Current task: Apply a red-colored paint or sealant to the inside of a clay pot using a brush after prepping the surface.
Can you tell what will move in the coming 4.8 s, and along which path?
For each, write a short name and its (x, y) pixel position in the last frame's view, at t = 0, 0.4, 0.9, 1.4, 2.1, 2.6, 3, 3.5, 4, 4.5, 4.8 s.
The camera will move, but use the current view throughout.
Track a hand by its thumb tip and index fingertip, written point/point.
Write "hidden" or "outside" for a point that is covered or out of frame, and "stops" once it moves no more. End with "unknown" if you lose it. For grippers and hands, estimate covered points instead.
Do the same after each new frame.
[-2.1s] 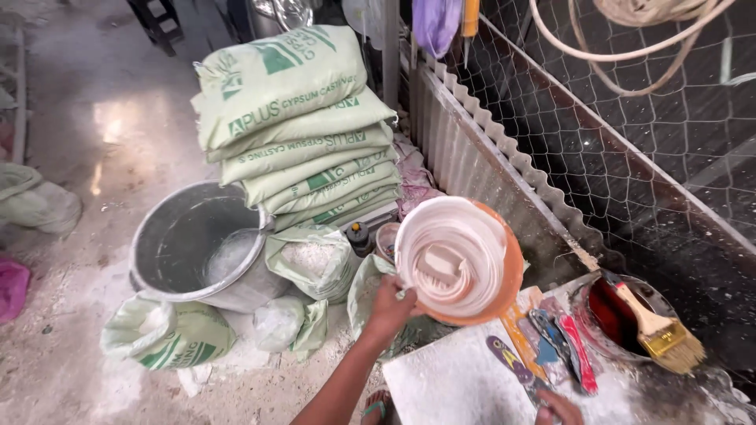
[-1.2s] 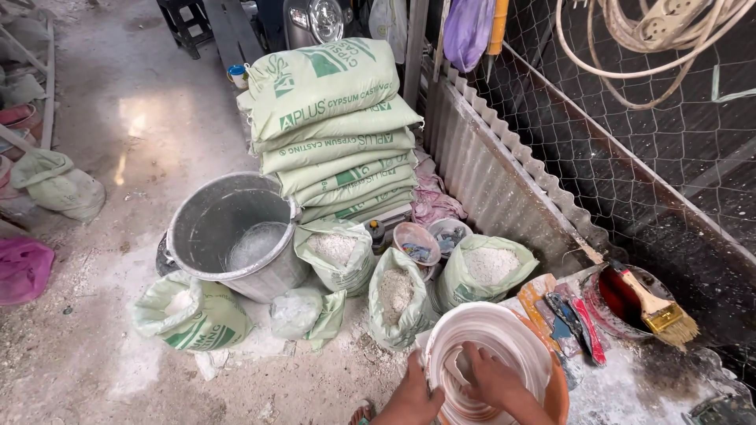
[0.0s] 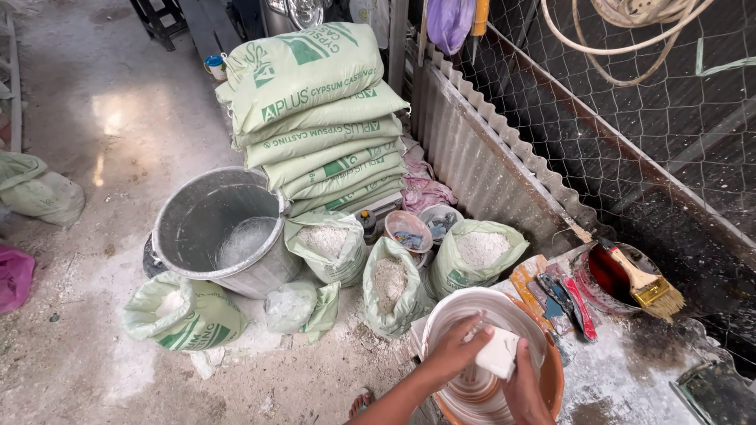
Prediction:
orange plaster-coated bowl: (491, 357) (491, 357) (491, 357) (491, 357) (489, 369) (487, 367) (493, 362) (475, 349) (480, 337) stops
white plastic scoop cup: (497, 351) (493, 353) (497, 342) (487, 346) (499, 376) (494, 374) (495, 368) (470, 360) (464, 336) (474, 330) (469, 326)
putty knife with purple and yellow handle: hidden (559, 346) (559, 346) (559, 346) (529, 322) (531, 328) (572, 356) (455, 309) (454, 297) (447, 296) (437, 283)
left hand: (488, 326)/(484, 318) (494, 334)/(470, 318) (507, 364)/(481, 320) (502, 365)/(480, 325) (446, 336)/(442, 314) (445, 335)/(441, 315) (464, 349)/(463, 316) (433, 327)/(430, 312) (431, 319)/(433, 302) (420, 345)/(421, 312) (418, 335)/(416, 308)
right hand: (526, 341)/(500, 333) (512, 341)/(498, 331) (511, 346)/(492, 340) (498, 366)/(503, 362) (532, 353)/(541, 331) (531, 344)/(540, 335) (575, 383)/(582, 368) (485, 361)/(505, 356) (455, 358)/(484, 335) (460, 349)/(495, 333) (455, 349)/(488, 334)

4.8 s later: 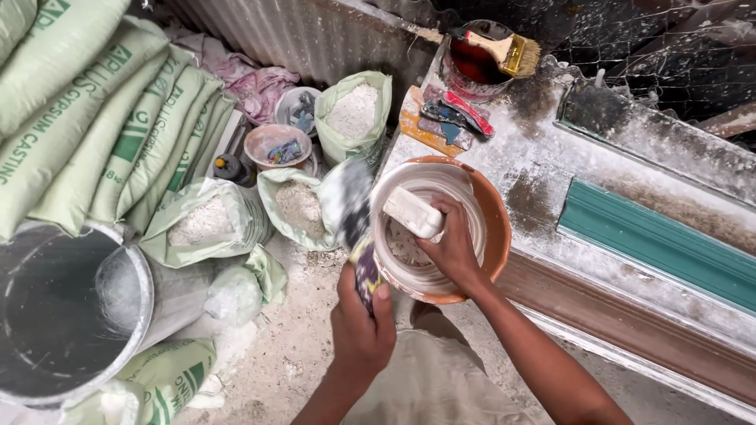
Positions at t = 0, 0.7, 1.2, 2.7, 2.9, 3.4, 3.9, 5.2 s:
white plastic scoop cup: (413, 213) (410, 211) (412, 212) (425, 214) (420, 216) (418, 238) (413, 235) (420, 215)
putty knife with purple and yellow handle: (357, 234) (347, 237) (392, 251) (374, 223) (316, 196) (421, 209) (397, 199) (379, 223)
left hand: (381, 288)/(358, 260) (386, 293)/(360, 269) (395, 287)/(382, 271) (386, 267)/(392, 272) (351, 240)/(350, 240) (397, 245)/(380, 219) (390, 236)/(372, 219) (386, 264)/(378, 268)
right hand: (417, 241)/(434, 206) (411, 239)/(433, 208) (409, 237)/(434, 208) (445, 203)/(417, 206) (456, 198)/(416, 207) (430, 244)/(434, 215) (424, 247)/(424, 216) (439, 239)/(444, 202)

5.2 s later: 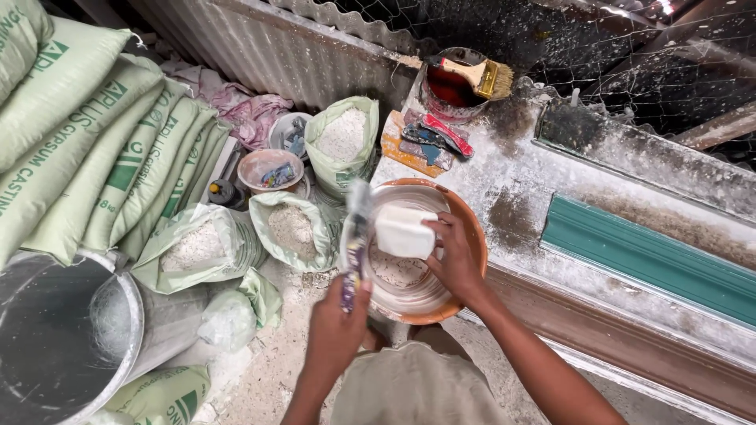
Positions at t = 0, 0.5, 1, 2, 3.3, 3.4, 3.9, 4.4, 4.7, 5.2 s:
orange plaster-coated bowl: (415, 250) (415, 250) (415, 250) (421, 258) (398, 246) (397, 244) (395, 238) (394, 223) stops
white plastic scoop cup: (404, 231) (501, 181) (503, 193) (505, 169) stops
putty knife with purple and yellow handle: (356, 242) (443, 228) (502, 220) (475, 211) stops
left hand: (366, 282)/(360, 286) (472, 278)/(461, 271) (508, 251)/(496, 250) (402, 246)/(395, 236) (346, 196)/(314, 183) (345, 185)/(332, 182) (375, 213)/(363, 195) (340, 227)/(334, 209) (327, 209)/(313, 199) (371, 215)/(348, 185)
right hand: (425, 255)/(427, 218) (524, 185)/(500, 188) (512, 198)/(504, 203) (468, 234)/(468, 210) (442, 209)/(425, 183) (439, 209)/(423, 181) (434, 192)/(425, 163) (436, 190)/(442, 164) (448, 233)/(448, 226) (424, 204)/(440, 170)

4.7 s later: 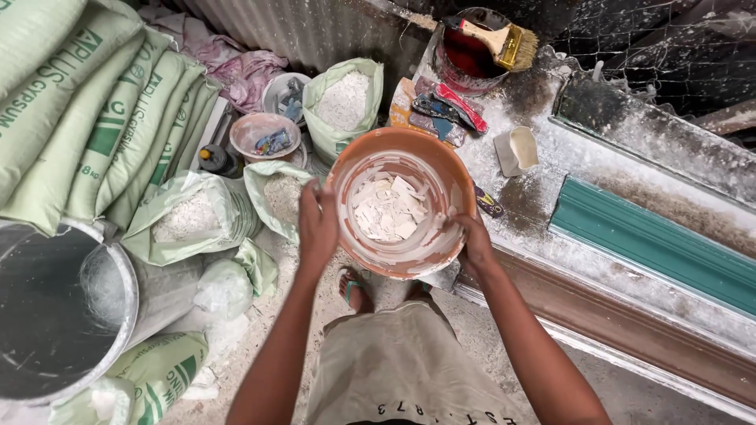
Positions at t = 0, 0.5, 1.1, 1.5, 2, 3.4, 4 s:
orange plaster-coated bowl: (400, 203) (399, 205) (387, 197) (396, 208) (392, 205) (388, 204) (403, 219)
putty knife with purple and yellow handle: (484, 201) (484, 201) (484, 201) (484, 201) (484, 201) (373, 178) (406, 182)
left hand: (326, 188)/(311, 176) (375, 197)/(351, 163) (351, 222)/(313, 191) (343, 176)/(329, 159) (344, 205)/(331, 179) (381, 202)/(377, 194) (406, 211)/(402, 181)
right hand: (453, 216)/(452, 208) (430, 185)/(449, 149) (432, 168)/(443, 146) (451, 187)/(451, 176) (451, 157)/(451, 149) (449, 187)/(458, 163) (465, 175)/(447, 173)

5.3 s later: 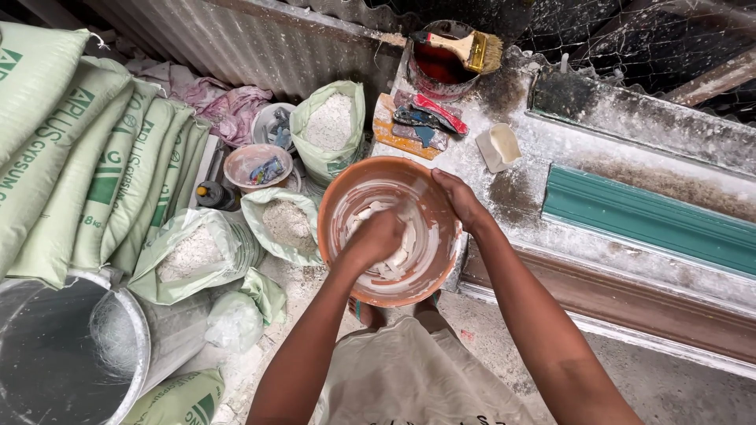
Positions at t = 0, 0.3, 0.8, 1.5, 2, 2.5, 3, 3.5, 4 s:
putty knife with purple and yellow handle: (405, 213) (416, 216) (388, 202) (414, 250) (381, 226) (419, 261) (408, 218) (431, 234) (408, 206)
left hand: (407, 230)/(415, 207) (410, 237)/(424, 211) (384, 232)/(391, 202) (399, 245)/(421, 236) (395, 235)/(408, 231) (403, 249)/(423, 244) (400, 239)/(422, 220) (409, 237)/(426, 221) (398, 227)/(413, 213)
right hand: (436, 169)/(420, 173) (433, 164)/(420, 168) (468, 174)/(447, 173) (454, 192)/(437, 191) (453, 189)/(435, 188) (450, 189)/(437, 188) (448, 186)/(435, 187) (445, 187)/(429, 191) (445, 189)/(423, 190)

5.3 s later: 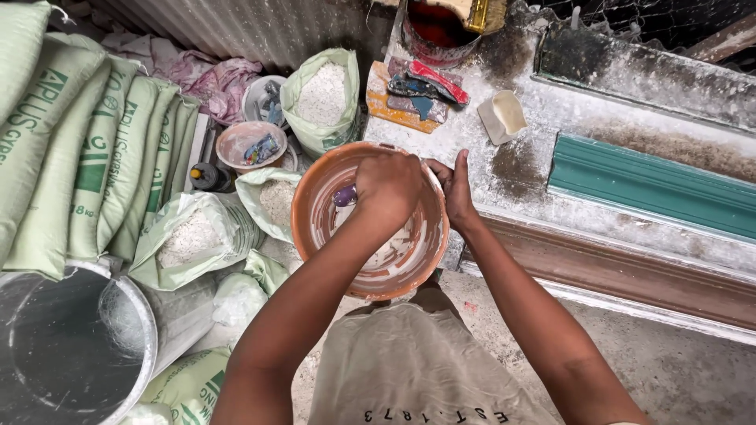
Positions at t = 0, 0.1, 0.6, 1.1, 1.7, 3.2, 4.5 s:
putty knife with purple and yellow handle: (372, 189) (378, 197) (441, 196) (420, 194) (391, 195) (378, 185) (355, 202)
left hand: (414, 180)/(407, 183) (417, 188)/(411, 187) (429, 204)/(427, 193) (415, 198)/(420, 185) (383, 206)/(382, 197) (373, 202)/(376, 191) (399, 208)/(392, 199)
right hand: (466, 151)/(412, 164) (465, 153)/(415, 168) (429, 209)/(426, 193) (426, 209)/(422, 199) (422, 156)/(421, 160) (432, 171)/(415, 170) (430, 176)/(413, 175)

